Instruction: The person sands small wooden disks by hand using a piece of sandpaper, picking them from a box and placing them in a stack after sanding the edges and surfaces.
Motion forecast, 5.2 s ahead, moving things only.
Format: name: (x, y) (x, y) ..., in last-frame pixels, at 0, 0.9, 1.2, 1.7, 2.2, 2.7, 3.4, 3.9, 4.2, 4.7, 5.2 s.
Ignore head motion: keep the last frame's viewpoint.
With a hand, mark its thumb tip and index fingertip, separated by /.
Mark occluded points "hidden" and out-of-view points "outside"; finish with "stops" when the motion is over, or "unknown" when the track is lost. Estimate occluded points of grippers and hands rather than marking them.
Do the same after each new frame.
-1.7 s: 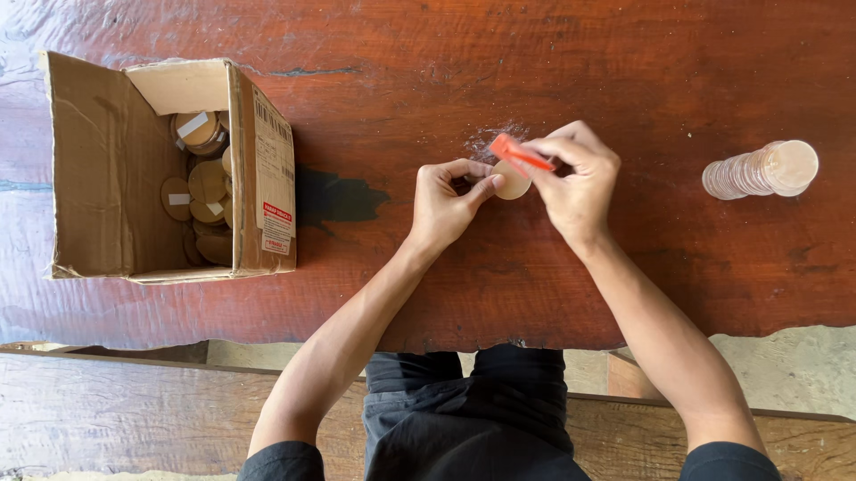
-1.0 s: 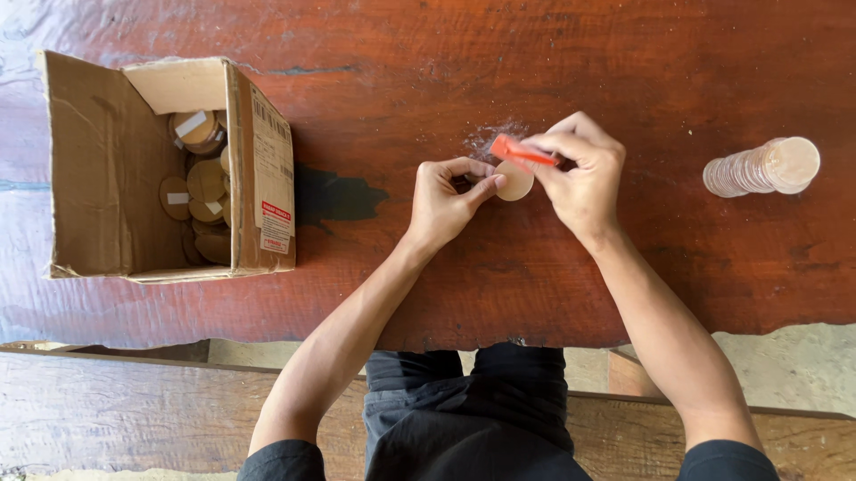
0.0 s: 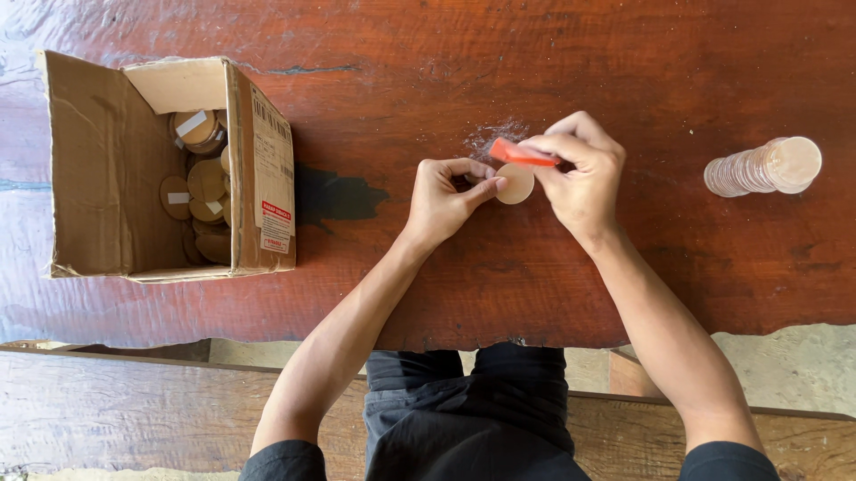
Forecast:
folded orange sandpaper: (522, 154) (510, 169) (562, 118) (550, 123) (548, 128) (546, 129) (543, 131) stops
small wooden disk: (514, 183) (515, 185) (519, 168) (737, 165) (804, 154) (794, 157) stops
left hand: (505, 182)/(497, 181) (509, 183)/(501, 183) (504, 166)/(500, 168) (710, 175)/(718, 160) (765, 155)/(759, 159) (606, 105)/(576, 123) (212, 230)/(209, 202) (224, 203)/(225, 176) (219, 206)/(201, 199) (228, 214)/(235, 188) (207, 220)/(186, 170)
right hand: (514, 145)/(519, 147) (498, 162)/(504, 163) (557, 118)/(562, 124) (544, 128)/(551, 143) (548, 127)/(556, 145) (546, 139)/(571, 157) (545, 128)/(554, 152) (540, 128)/(552, 151) stops

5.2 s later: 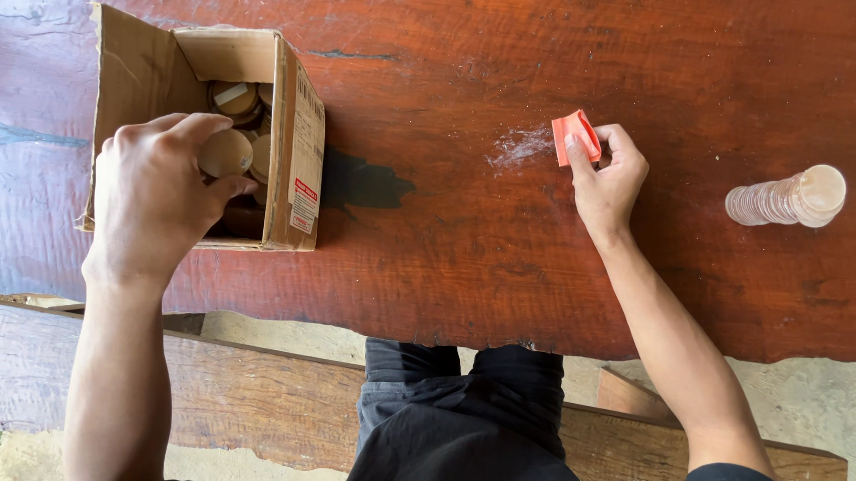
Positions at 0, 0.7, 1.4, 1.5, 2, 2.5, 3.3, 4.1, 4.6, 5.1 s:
folded orange sandpaper: (575, 138) (580, 136) (593, 145) (582, 156) (573, 169) (561, 179) (544, 189) (540, 189) (542, 186) (558, 175)
small wooden disk: (225, 154) (212, 118) (532, 158) stops
left hand: (243, 186)/(230, 133) (219, 127)/(241, 129) (530, 162)/(536, 147) (526, 164)/(532, 151) (522, 161)/(520, 159) stops
right hand: (576, 134)/(581, 154) (579, 133)/(586, 156) (579, 143)/(605, 106) (568, 152)/(585, 128) (565, 155)/(584, 140) (555, 159)/(575, 152) (542, 168)/(568, 159) (535, 170)/(544, 184) (535, 164)/(545, 180) (555, 155)/(565, 172)

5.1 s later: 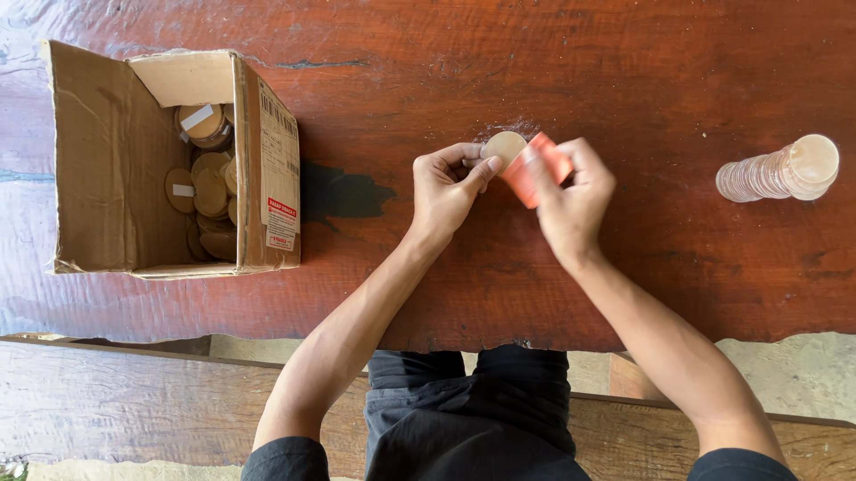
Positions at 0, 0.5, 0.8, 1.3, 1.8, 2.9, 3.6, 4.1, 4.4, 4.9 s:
right hand: (531, 150)/(543, 166) (545, 138)/(556, 161) (516, 156)/(533, 174) (533, 145)/(548, 165) (537, 141)/(558, 160) (511, 157)/(533, 173) (523, 147)/(548, 165) (510, 159)/(541, 180) (529, 141)/(560, 168) (507, 149)/(542, 174)

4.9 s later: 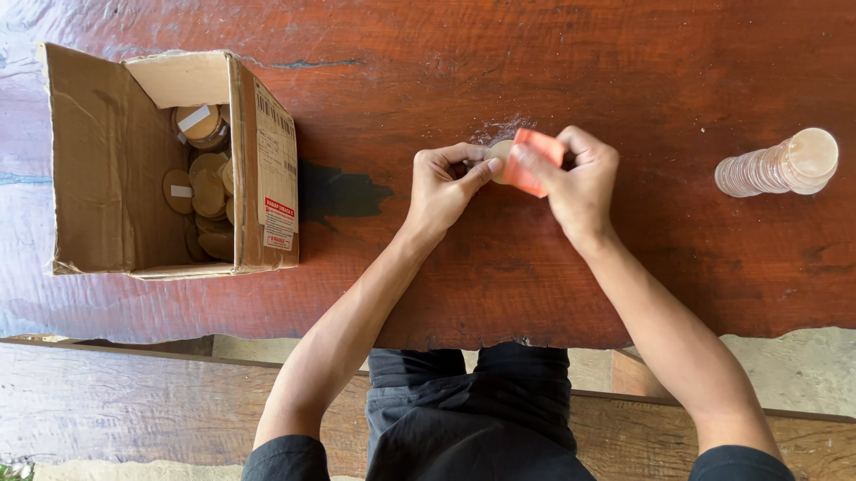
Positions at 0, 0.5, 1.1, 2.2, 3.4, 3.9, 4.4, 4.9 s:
folded orange sandpaper: (534, 162) (521, 171) (542, 155) (537, 159) (523, 167) (538, 157) (548, 151) (539, 159)
right hand: (504, 146)/(538, 171) (505, 155)/(533, 180) (528, 136)/(553, 166) (522, 142)/(548, 172) (494, 154)/(528, 181) (524, 141)/(549, 172) (538, 135)/(560, 166) (516, 145)/(545, 171)

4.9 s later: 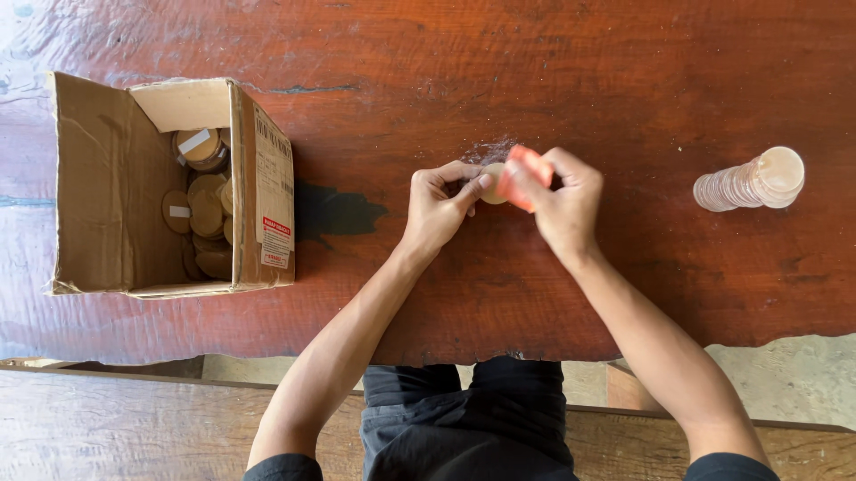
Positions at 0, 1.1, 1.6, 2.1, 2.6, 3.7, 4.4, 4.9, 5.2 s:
folded orange sandpaper: (526, 178) (530, 172) (531, 172) (513, 177) (512, 177) (509, 177) (514, 169) (507, 178) (516, 171)
right hand: (504, 165)/(532, 189) (519, 156)/(545, 189) (517, 159)/(545, 188) (482, 170)/(511, 188) (494, 169)/(518, 185) (495, 169)/(509, 174) (503, 163)/(515, 170) (493, 171)/(507, 176) (501, 165)/(514, 169)

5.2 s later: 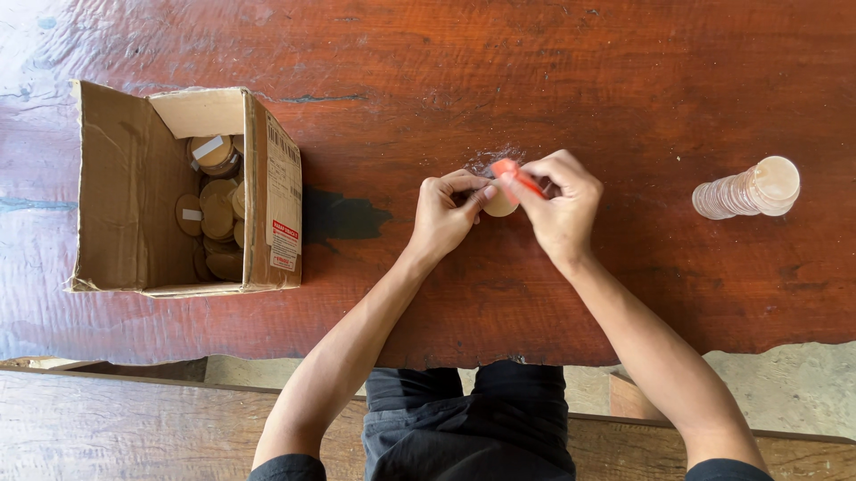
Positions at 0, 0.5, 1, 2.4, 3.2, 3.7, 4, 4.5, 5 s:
folded orange sandpaper: (518, 178) (512, 183) (520, 176) (552, 156) (531, 172) (524, 165) (534, 173) stops
small wooden disk: (500, 198) (499, 199) (501, 199) (502, 190) (619, 175) (705, 163) stops
left hand: (494, 189)/(497, 185) (497, 190)/(500, 186) (495, 189)/(497, 186) (492, 186)/(492, 181) (687, 168)/(703, 144) (649, 137)/(630, 137) (398, 141)/(388, 111) (234, 258)/(232, 205) (235, 231)/(221, 230)
right hand: (503, 172)/(515, 176) (498, 179)/(508, 178) (510, 169)/(519, 171) (547, 147)/(558, 153) (527, 167)/(537, 163) (529, 174)/(538, 170) (527, 165)/(541, 171) stops

